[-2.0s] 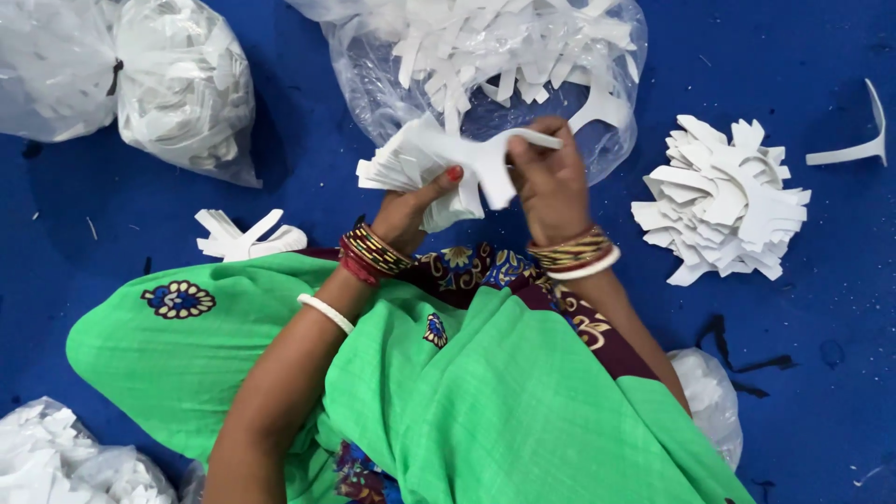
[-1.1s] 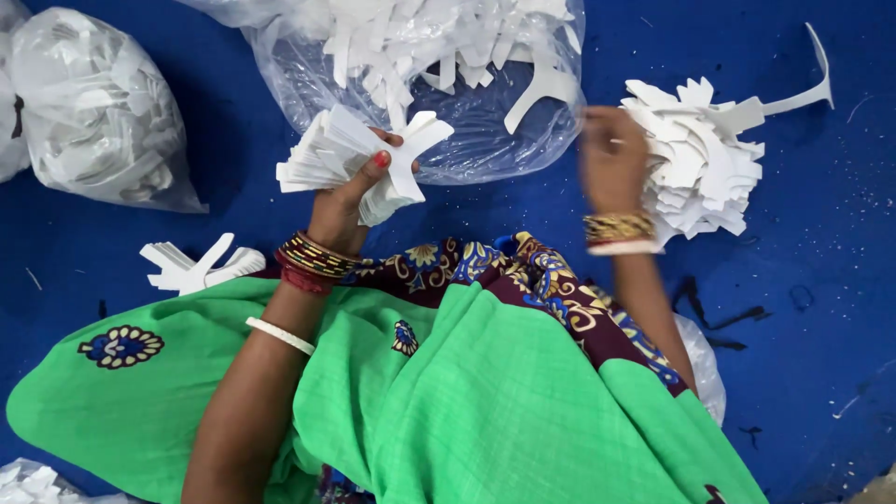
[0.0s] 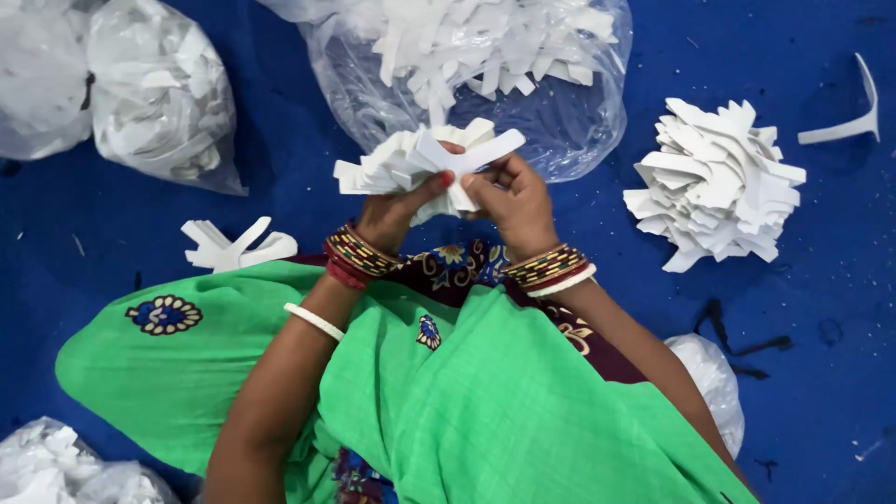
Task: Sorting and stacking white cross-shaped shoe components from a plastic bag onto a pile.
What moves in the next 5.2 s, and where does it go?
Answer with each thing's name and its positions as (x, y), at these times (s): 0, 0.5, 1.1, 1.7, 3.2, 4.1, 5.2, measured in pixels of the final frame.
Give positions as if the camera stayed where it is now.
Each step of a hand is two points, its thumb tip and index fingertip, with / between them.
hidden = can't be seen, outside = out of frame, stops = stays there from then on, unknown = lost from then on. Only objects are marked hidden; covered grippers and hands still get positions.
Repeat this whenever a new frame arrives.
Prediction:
thick stack of white shoe components: (413, 168) (389, 158) (382, 149) (380, 148) (358, 140) (373, 141) (402, 170)
white Y-shaped shoe component: hidden hidden (508, 157) (587, 148) (714, 176) stops
white Y-shaped shoe component: hidden hidden hidden hidden (546, 103) (571, 98) (442, 171)
white Y-shaped shoe component: hidden hidden hidden hidden (514, 126) (532, 130) (532, 130)
left hand: (454, 182)/(458, 156) (424, 164)/(425, 141) (415, 150)/(413, 126) (414, 151)/(408, 128) (392, 144)/(382, 119) (406, 147)/(398, 122) (432, 185)/(434, 153)
right hand: (470, 179)/(472, 166) (570, 84)/(558, 52) (549, 193)/(544, 170) (603, 146)/(611, 131) (538, 152)/(526, 136) (572, 105)/(578, 78) (452, 189)/(454, 145)

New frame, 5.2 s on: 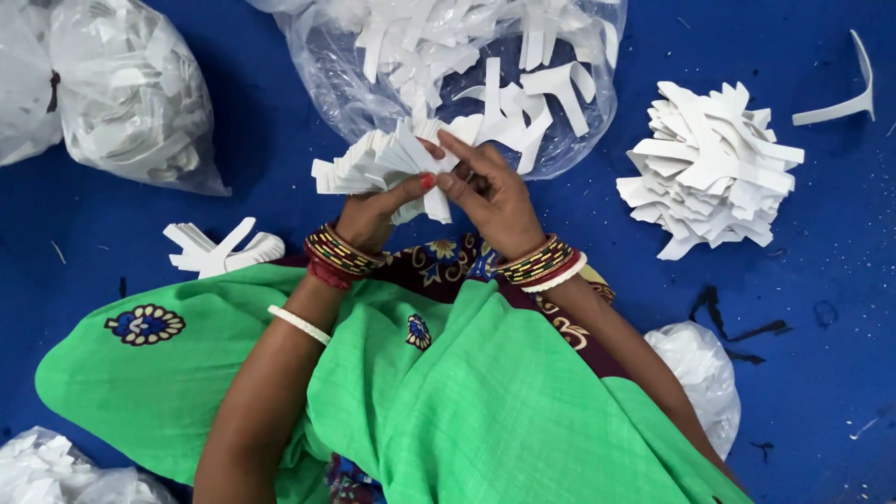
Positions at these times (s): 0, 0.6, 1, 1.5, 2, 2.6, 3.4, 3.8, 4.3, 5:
thick stack of white shoe components: (389, 165) (386, 162) (394, 178) (380, 159) (367, 152) (375, 153) (367, 142) (347, 143) (359, 145) (360, 139)
white Y-shaped shoe component: (559, 83) (557, 92) (445, 182) hidden hidden hidden hidden hidden hidden hidden
white Y-shaped shoe component: (532, 123) (532, 123) (532, 123) (532, 123) (532, 123) (556, 112) (732, 147) (732, 147) (732, 147) hidden
white Y-shaped shoe component: (496, 120) (496, 120) (496, 120) (496, 120) (496, 120) (496, 120) (496, 120) (491, 119) (533, 112) (737, 154)
left hand: (421, 180)/(422, 146) (424, 180)/(420, 164) (437, 193)/(444, 162) (413, 174)/(425, 146) (394, 163)/(395, 139) (409, 167)/(410, 149) (396, 149)/(392, 127) (378, 146)/(373, 124) (388, 156)/(386, 130) (391, 145)/(383, 122)
right hand: (442, 184)/(442, 137) (576, 92)/(569, 80) (452, 184)/(442, 167) (414, 209)/(412, 150) (443, 209)/(426, 169) (560, 135)/(566, 127) (779, 159)/outside (494, 122)/(501, 113) (517, 131)/(532, 126) (623, 159)/(635, 161)

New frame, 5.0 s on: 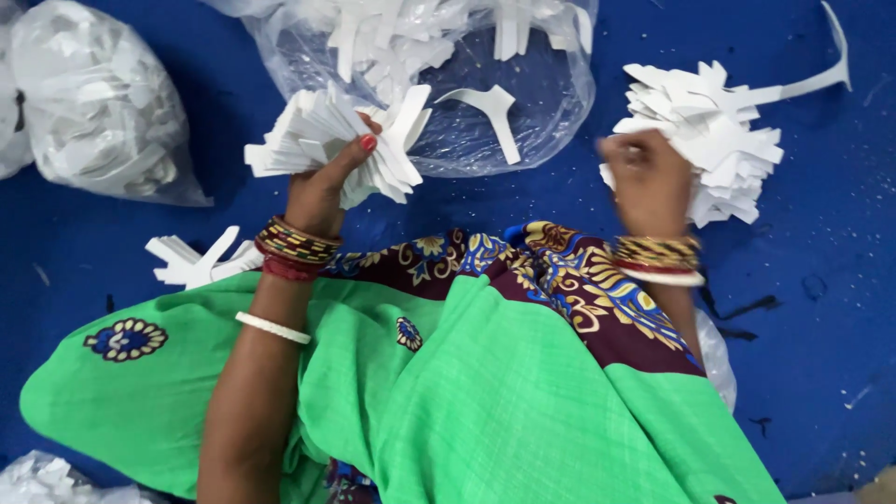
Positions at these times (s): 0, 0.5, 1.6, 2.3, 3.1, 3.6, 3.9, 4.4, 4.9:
thick stack of white shoe components: (336, 140) (324, 149) (364, 201) (425, 192) (338, 173) outside (101, 266) (114, 257) (20, 290)
open clear plastic bag of white components: (427, 63) (427, 63) (427, 63) (427, 63) (427, 63) (427, 63) (427, 63) (427, 63) (408, 12)
white Y-shaped shoe component: (494, 105) (497, 113) (434, 156) hidden hidden hidden hidden hidden hidden
left hand: (368, 144)/(359, 121) (363, 148)/(356, 124) (428, 193)/(414, 149) (407, 199)/(403, 172) (340, 182)/(328, 152) outside (188, 230)/(137, 251) (180, 215)/(98, 265) (310, 51)/outside
right hand: (603, 144)/(616, 146) (500, 111)/(506, 103) (446, 127)/(446, 126) (450, 151)/(411, 145) (391, 193)/(401, 144) (458, 220)/(452, 202) (458, 227)/(452, 212) (528, 196)/(516, 186) (474, 43)/(486, 35)

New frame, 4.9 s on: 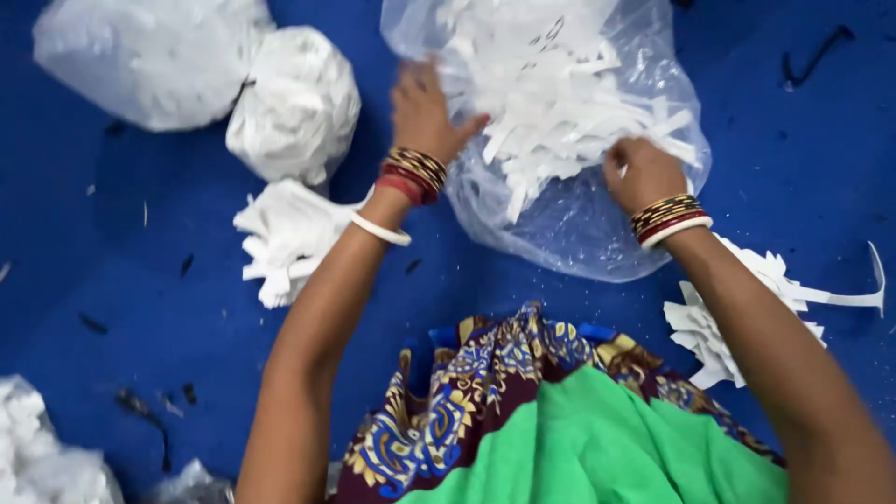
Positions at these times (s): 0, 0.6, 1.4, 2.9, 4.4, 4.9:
open clear plastic bag of white components: (560, 119) (543, 129) (519, 67) (572, 57) (561, 109) (561, 109)
left hand: (486, 118)/(428, 52) outside outside (469, 82)/(460, 79) (505, 136)/(517, 113) (499, 193)/(498, 185)
right hand: (608, 158)/(617, 156) (672, 9)/outside outside (592, 111)/(595, 77) (556, 151)/(560, 135) (569, 170)/(571, 165)

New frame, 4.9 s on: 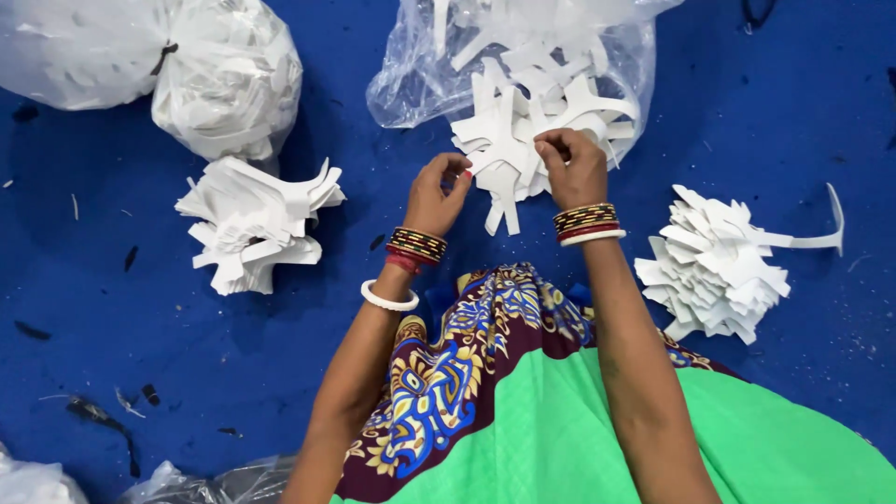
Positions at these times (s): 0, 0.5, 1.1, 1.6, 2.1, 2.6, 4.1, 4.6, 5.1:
small stack of white shoe components: hidden hidden hidden hidden hidden hidden (403, 172) (419, 185) (424, 189)
white Y-shaped shoe component: (510, 146) (520, 132) (735, 217) (731, 207) hidden hidden hidden hidden hidden
white Y-shaped shoe component: hidden hidden (494, 128) (488, 132) (682, 204) (747, 257) hidden hidden hidden
left hand: (468, 175)/(466, 166) (462, 184)/(465, 180) (477, 170)/(478, 164) (481, 152)/(470, 144) (520, 170)/(517, 152) (505, 174)/(507, 155) (384, 154)/(413, 149) (411, 166)/(432, 162) (409, 173)/(429, 161)
right hand: (540, 145)/(542, 140) (532, 150)/(538, 145) (747, 242)/(767, 235) (626, 223)/(632, 208) (718, 204)/(728, 199) (645, 219)/(645, 207) (500, 195)/(502, 188) (531, 162)/(532, 155) (494, 180)/(486, 166)

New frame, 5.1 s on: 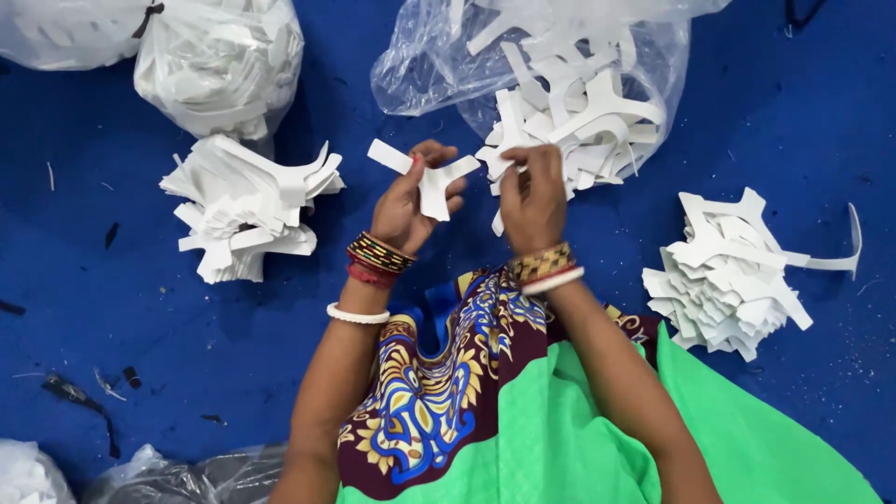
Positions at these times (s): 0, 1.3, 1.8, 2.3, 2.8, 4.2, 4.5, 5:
small stack of white shoe components: (430, 178) (436, 183) (445, 179) (445, 180) (451, 184) (443, 179) (441, 188) (465, 180)
white Y-shaped shoe component: (606, 102) (632, 110) (681, 179) (730, 224) stops
white Y-shaped shoe component: hidden hidden hidden hidden hidden (574, 111) (573, 100) (493, 171)
left hand: (415, 160)/(436, 148) (432, 176)/(453, 159) (437, 168)/(458, 159) (436, 168)/(458, 160) (448, 173)/(470, 169) (429, 160)/(446, 166) (405, 158)/(445, 183) (420, 163)/(475, 148)
right hand: (505, 174)/(497, 159) (620, 117)/(640, 92) (697, 181)/(715, 145) (607, 137)/(635, 105) (606, 128)/(635, 131) (564, 115)/(584, 98) (562, 118)/(578, 103) (497, 166)/(504, 150)

